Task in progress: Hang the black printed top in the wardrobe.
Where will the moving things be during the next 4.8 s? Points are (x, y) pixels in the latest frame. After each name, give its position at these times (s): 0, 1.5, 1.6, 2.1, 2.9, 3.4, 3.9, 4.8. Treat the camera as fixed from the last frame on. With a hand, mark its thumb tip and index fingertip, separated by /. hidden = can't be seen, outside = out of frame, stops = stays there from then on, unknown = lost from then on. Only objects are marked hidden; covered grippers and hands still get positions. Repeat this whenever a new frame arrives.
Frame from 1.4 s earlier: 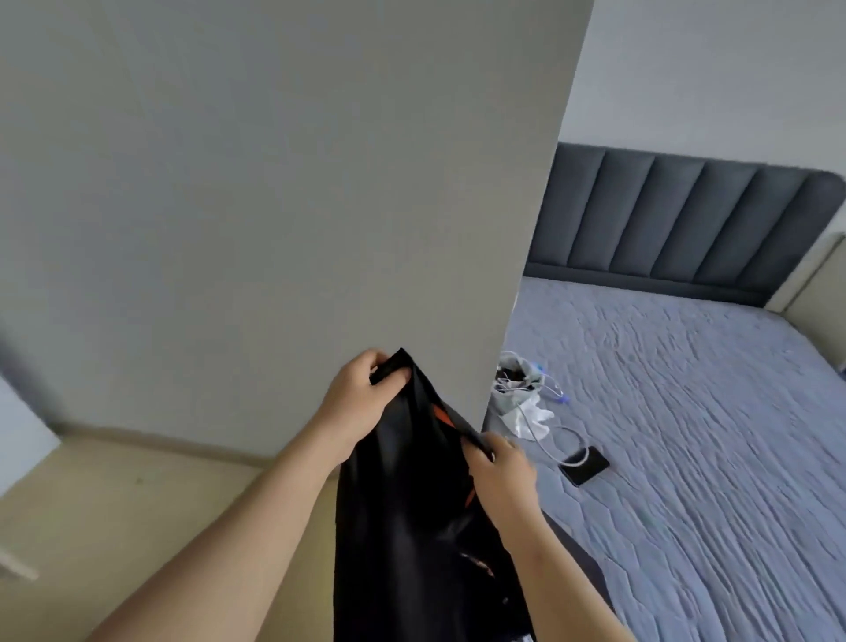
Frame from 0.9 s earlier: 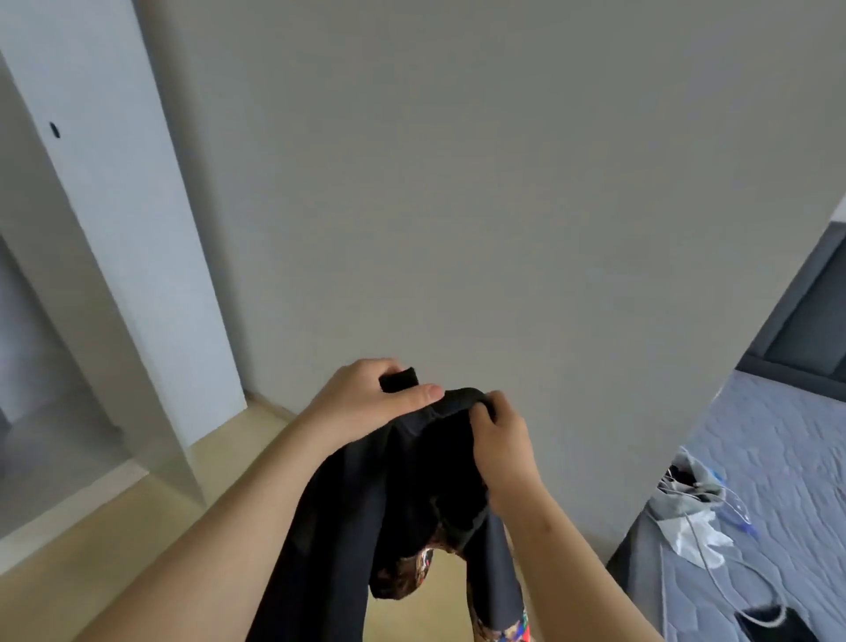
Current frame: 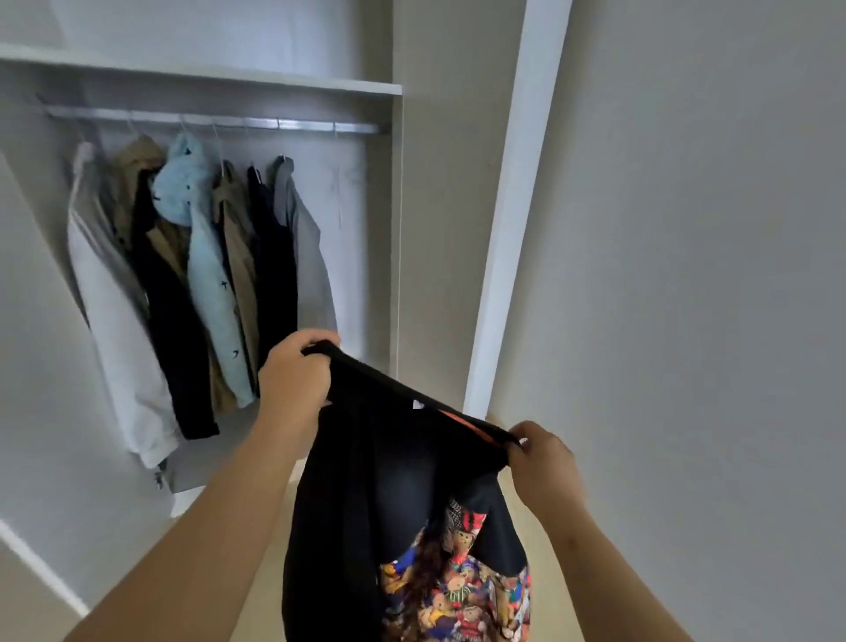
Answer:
black top with colorful printed sleeve: (397, 510) (261, 233) (259, 233) (292, 221) (288, 230) (276, 257) (288, 283) (288, 300)
white wire hanger: (336, 183) (336, 183) (336, 183) (334, 185) (332, 174) (342, 193) (338, 236) (347, 263)
left hand: (313, 360)/(345, 334) (240, 170)/(244, 163) (249, 168)/(253, 165) (273, 170)/(276, 167) (266, 185)/(268, 173) (261, 211)/(267, 194) (260, 223)/(269, 218) (267, 227)/(272, 234)
right hand: (514, 439)/(502, 433) (300, 207)/(296, 209) (312, 205)/(307, 207) (336, 200)/(341, 196) (338, 197)/(335, 200) (346, 234)/(348, 239) (341, 240)/(353, 246) (361, 247)/(354, 244)

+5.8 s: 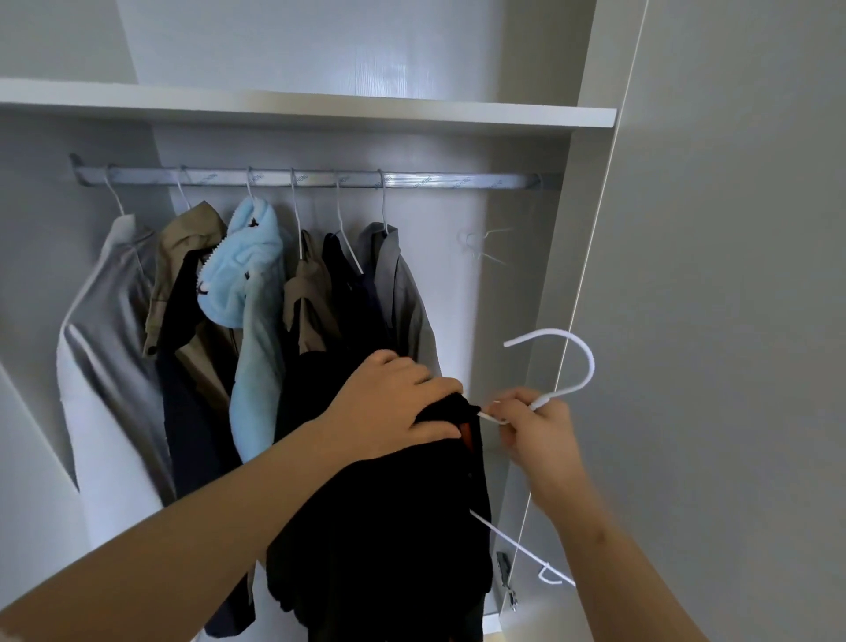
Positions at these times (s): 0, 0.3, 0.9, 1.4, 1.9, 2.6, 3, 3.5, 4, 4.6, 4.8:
black top with colorful printed sleeve: (383, 516) (388, 509) (355, 451) (316, 464) (340, 478) (361, 478) (380, 496) (400, 497) (408, 493) (406, 499) (396, 493)
white wire hanger: (500, 457) (492, 410) (419, 316) (332, 316) (318, 332) (305, 341) (297, 371) (375, 367) (452, 361) (457, 347) (455, 338)
left hand: (463, 422)/(451, 395) (450, 369)/(429, 361) (363, 290)/(348, 276) (258, 309)/(273, 294) (244, 336)/(240, 343) (254, 344)/(264, 354) (283, 380)/(306, 381) (359, 365)/(377, 368) (398, 366)/(414, 348) (384, 333)/(376, 349) (379, 327)/(377, 329)
right hand: (490, 407)/(490, 425) (494, 373)/(501, 359) (441, 462)/(449, 462) (483, 420)/(486, 408) (518, 431)/(515, 406) (491, 388)/(533, 406) (501, 407)/(541, 422) (488, 361)/(529, 357) (472, 360)/(521, 379) (513, 354)/(525, 346) (548, 366)/(537, 340)

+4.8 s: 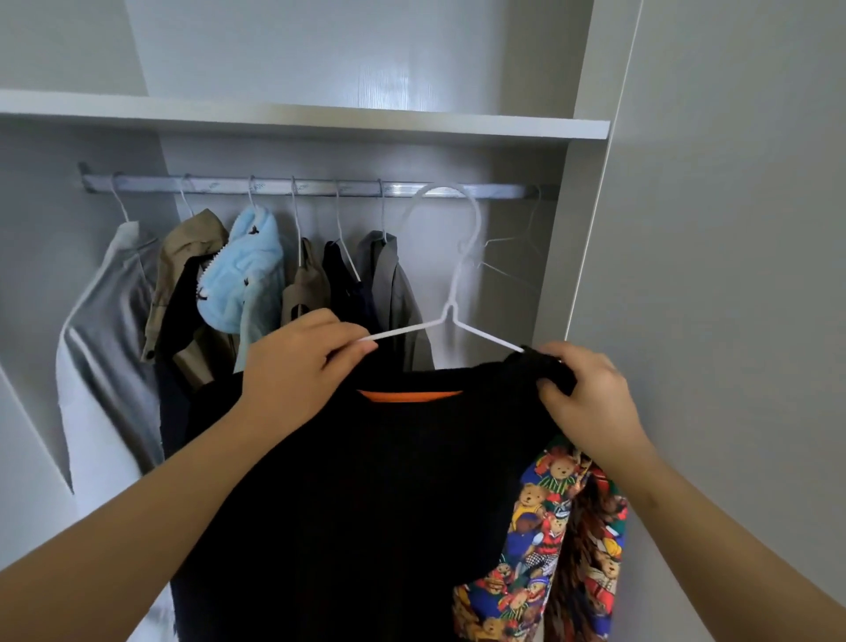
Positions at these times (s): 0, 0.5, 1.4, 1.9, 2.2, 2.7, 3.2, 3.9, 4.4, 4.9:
black top with colorful printed sleeve: (390, 503) (443, 551) (570, 603) (544, 500) (526, 412) (473, 339) (452, 388) (452, 388) (452, 388) hidden
white wire hanger: (447, 347) (509, 425) (561, 464) (545, 357) (499, 270) (424, 225) (413, 243) (413, 243) hidden hidden
left hand: (370, 335)/(369, 336) (436, 418)/(435, 420) (452, 405)/(458, 403) (454, 318)/(459, 321) (444, 256)/(446, 258) (399, 197)/(403, 197) (410, 234)/(416, 236) (493, 420)/(500, 424) outside unknown
right hand: (542, 376)/(530, 350) (487, 398)/(503, 436) (566, 471)/(564, 469) (553, 363)/(541, 357) (503, 271)/(498, 265) (427, 225)/(424, 217) (431, 241)/(425, 241) (513, 437)/(512, 434) outside unknown

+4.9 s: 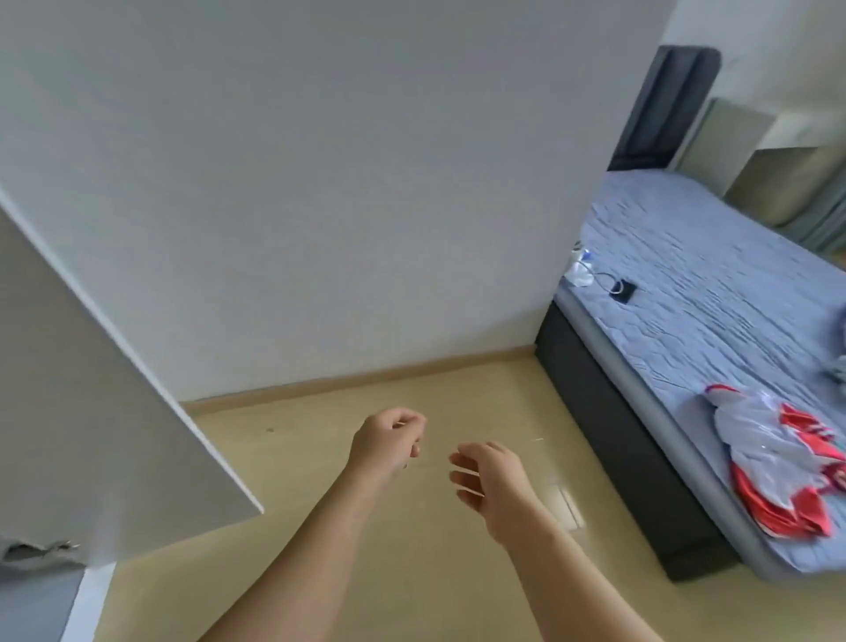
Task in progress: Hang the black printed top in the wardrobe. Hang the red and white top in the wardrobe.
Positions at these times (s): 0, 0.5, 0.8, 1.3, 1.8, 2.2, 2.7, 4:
red and white top: (773, 457) (773, 457) (773, 457) (773, 457) (773, 457) (771, 455) (760, 460) (652, 402)
left hand: (419, 420)/(428, 425) (745, 444)/(759, 452) (816, 428)/(832, 433) outside outside outside (832, 455)/(824, 455) (643, 352)/(656, 361)
right hand: (460, 451)/(457, 450) (791, 503)/(792, 500) outside outside outside outside outside (722, 320)/(727, 323)

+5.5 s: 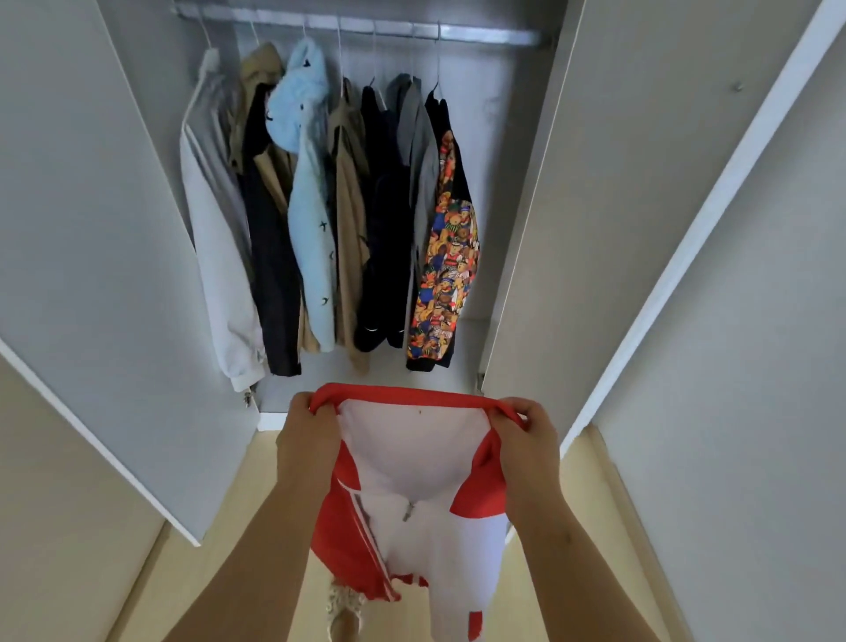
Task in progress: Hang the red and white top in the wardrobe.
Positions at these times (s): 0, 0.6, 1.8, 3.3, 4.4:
red and white top: (416, 496) (364, 272) (416, 127) (388, 153) (344, 310)
white notched wire hanger: hidden (444, 66) (508, 79) (458, 119) (409, 274)
left hand: (317, 404)/(324, 395) (330, 204)/(330, 201) (402, 68)/(402, 63) (379, 115)/(380, 103) (386, 267)/(390, 268)
right hand: (499, 411)/(495, 402) (441, 232)/(436, 221) (499, 91)/(506, 89) (463, 108)/(468, 92) (446, 284)/(442, 293)

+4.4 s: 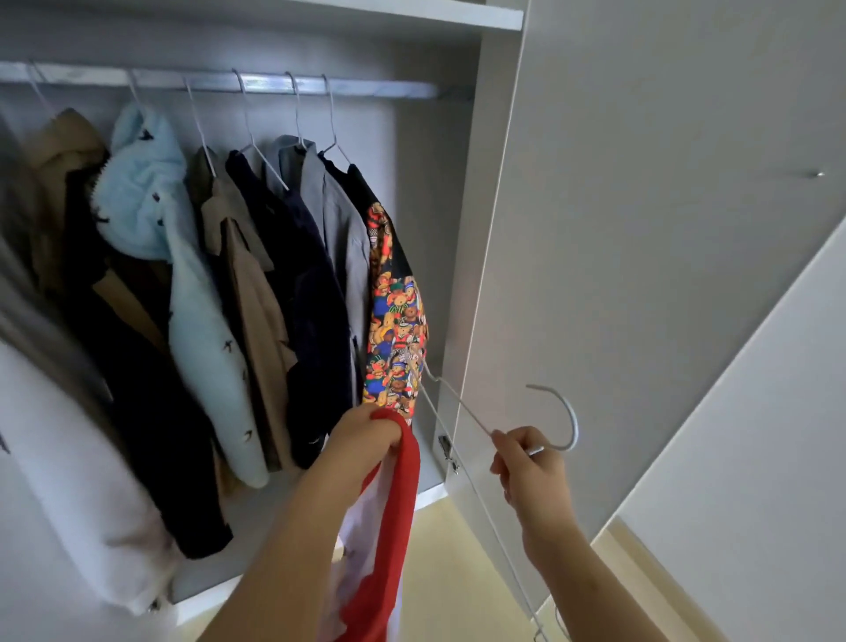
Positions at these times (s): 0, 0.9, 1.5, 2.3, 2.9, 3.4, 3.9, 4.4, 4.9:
red and white top: (374, 543) (429, 530) (428, 558) (490, 530) (358, 515) (351, 528) (383, 518) (407, 508) (418, 524)
white notched wire hanger: (496, 483) (638, 569) (587, 549) (590, 446) (494, 374) (364, 428) (400, 446) (405, 402) (438, 441)
left hand: (400, 436)/(403, 433) (422, 390)/(420, 397) (458, 403)/(455, 409) (508, 379)/(493, 355) (398, 327)/(377, 314) (269, 384)/(282, 379) (313, 402)/(285, 413) (329, 364)/(329, 358) (381, 393)/(373, 382)
right hand: (491, 435)/(500, 458) (648, 519)/(642, 514) (581, 493)/(572, 494) (586, 382)/(610, 383) (439, 492)/(440, 477) (505, 423)/(484, 422) (544, 378)/(555, 383) (503, 361)/(495, 353) (478, 357)/(478, 389)

